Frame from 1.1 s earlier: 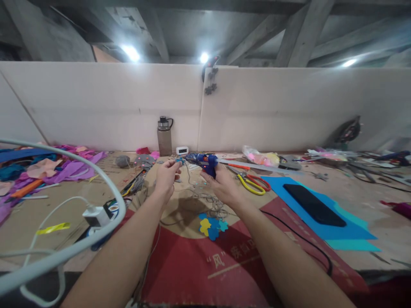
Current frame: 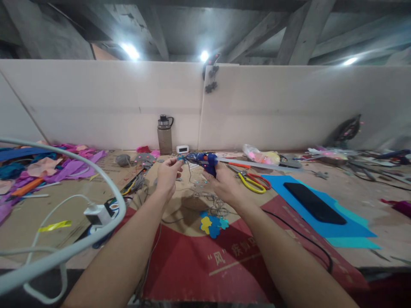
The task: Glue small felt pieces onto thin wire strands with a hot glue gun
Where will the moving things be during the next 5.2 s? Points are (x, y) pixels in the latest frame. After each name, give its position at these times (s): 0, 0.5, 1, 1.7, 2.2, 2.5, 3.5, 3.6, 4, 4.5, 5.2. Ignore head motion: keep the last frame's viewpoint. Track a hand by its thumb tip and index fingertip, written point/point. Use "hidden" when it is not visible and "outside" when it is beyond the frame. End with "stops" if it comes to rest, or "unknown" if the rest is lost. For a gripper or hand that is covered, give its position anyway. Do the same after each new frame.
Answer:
blue hot glue gun: (206, 161) (206, 161) (208, 161) (207, 161) (208, 161) (207, 161) (206, 161) (205, 162) (214, 158) (214, 173) hidden
small blue felt piece: (180, 159) (181, 159) (182, 160) (181, 159) (182, 159) (181, 159) (182, 159) (182, 159) (183, 160) (188, 162) (199, 165)
left hand: (185, 159)/(181, 162) (185, 160)/(182, 162) (186, 161)/(183, 162) (186, 160)/(183, 162) (186, 160)/(183, 162) (185, 160)/(182, 162) (185, 160)/(182, 162) (185, 160)/(182, 163) (187, 161)/(181, 163) (191, 163)/(187, 164) (199, 168)/(197, 168)
right hand: (205, 170)/(204, 163) (205, 171)/(204, 165) (205, 171)/(203, 163) (205, 171)/(204, 164) (206, 171)/(204, 164) (205, 171)/(204, 164) (206, 171)/(205, 166) (206, 172)/(205, 165) (210, 166)/(210, 166) (214, 174)/(221, 180) (208, 168)/(205, 168)

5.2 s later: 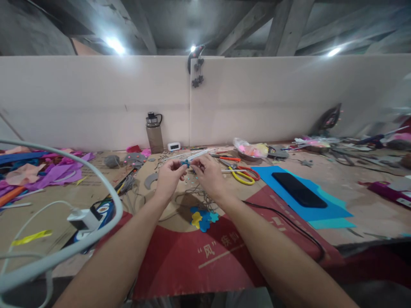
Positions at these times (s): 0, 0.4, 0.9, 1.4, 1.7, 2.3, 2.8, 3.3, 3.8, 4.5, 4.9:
small blue felt piece: (186, 163) (189, 165) (191, 167) (194, 166) (192, 166) (187, 166) (185, 168) (188, 168) (192, 167) (190, 170) (188, 170)
left hand: (187, 165)/(185, 165) (191, 167)/(188, 166) (193, 169)/(193, 167) (194, 170)/(196, 168) (195, 170)/(198, 167) (189, 167)/(190, 169) (187, 163)/(184, 164) (188, 164)/(185, 164) (191, 164)/(191, 165) (191, 166)/(189, 168) (188, 166)/(185, 167)
right hand: (195, 165)/(192, 165) (195, 162)/(195, 168) (196, 161)/(197, 170) (195, 160)/(197, 172) (194, 161)/(195, 172) (191, 162)/(191, 176) (190, 167)/(188, 174) (192, 166)/(195, 163) (193, 163)/(196, 166) (192, 167)/(196, 168) (191, 167)/(192, 167)

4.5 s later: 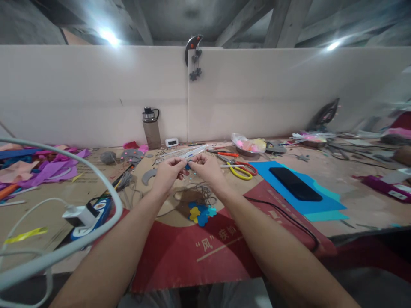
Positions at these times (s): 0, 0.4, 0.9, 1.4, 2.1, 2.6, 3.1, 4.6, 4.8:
blue hot glue gun: hidden hidden hidden hidden (203, 172) (203, 172) (202, 167) (210, 154) (209, 161)
small blue felt piece: (187, 165) (185, 165) (189, 164) (179, 159) (159, 152) (145, 147) (167, 154) (174, 163) (176, 164)
left hand: (189, 162)/(187, 164) (185, 161)/(182, 162) (188, 160)/(188, 162) (178, 154)/(177, 157) (158, 149)/(158, 151) (141, 146)/(142, 147) (166, 151)/(165, 152) (173, 158)/(172, 161) (176, 159)/(175, 163)
right hand: (190, 163)/(193, 163) (189, 162)/(189, 163) (193, 161)/(193, 163) (188, 164)/(188, 167) (195, 160)/(198, 164) (207, 162)/(210, 168) (206, 174)/(205, 172) (206, 163)/(207, 158) (208, 169)/(208, 166)

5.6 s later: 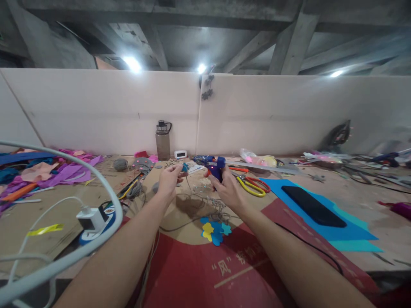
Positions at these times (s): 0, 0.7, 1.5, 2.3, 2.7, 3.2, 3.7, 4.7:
blue hot glue gun: (214, 165) (206, 170) (206, 170) (205, 171) (206, 170) (213, 169) (218, 177) hidden
small blue felt piece: (185, 168) (185, 167) (185, 167) (185, 167) (185, 167) (184, 167) (188, 166) (197, 171)
left hand: (184, 164)/(183, 167) (184, 163)/(183, 165) (185, 163)/(184, 166) (185, 163)/(185, 166) (185, 163)/(184, 166) (183, 163)/(182, 166) (185, 164)/(185, 166) (198, 167)/(195, 170)
right hand: (212, 175)/(211, 171) (206, 180)/(205, 173) (207, 181)/(206, 174) (207, 181)/(205, 175) (207, 181)/(206, 174) (209, 178)/(208, 175) (220, 180)/(225, 182) (202, 171)/(202, 172)

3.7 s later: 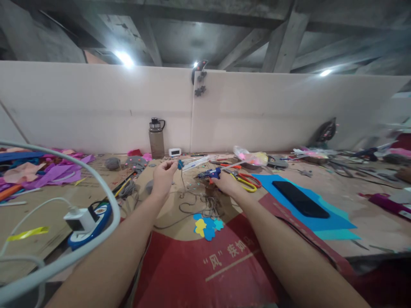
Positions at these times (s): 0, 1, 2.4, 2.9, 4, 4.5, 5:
small blue felt piece: (180, 164) (190, 169) (192, 170) (194, 171) (197, 172) (196, 173) (194, 174)
left hand: (178, 162)/(178, 164) (190, 164)/(188, 168) (193, 166)/(192, 168) (195, 168)/(194, 169) (197, 173)/(197, 174) stops
right hand: (213, 177)/(218, 179) (195, 168)/(195, 170) (197, 168)/(197, 170) (198, 169)/(197, 169) (200, 172)/(199, 173) (199, 173)/(198, 174) (197, 174)/(198, 172)

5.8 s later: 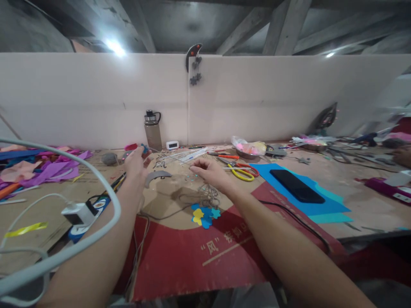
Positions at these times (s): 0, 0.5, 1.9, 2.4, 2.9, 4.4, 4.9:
small blue felt piece: (145, 150) (165, 151) (140, 139) (158, 145) (164, 152) (186, 168) hidden
tangled thin brown strand: (202, 195) (204, 195) (185, 217) (187, 219) (188, 221) (190, 216) (192, 209)
left hand: (145, 148)/(144, 148) (164, 147)/(164, 148) (137, 137)/(138, 137) (156, 142)/(156, 143) (162, 150)/(162, 151) (188, 166)/(185, 169) unknown
right hand: (191, 169)/(191, 172) (209, 159)/(212, 167) (205, 167)/(207, 174) (211, 176)/(212, 172) (172, 193)/(166, 193) (191, 170)/(189, 171) (191, 165)/(194, 165)

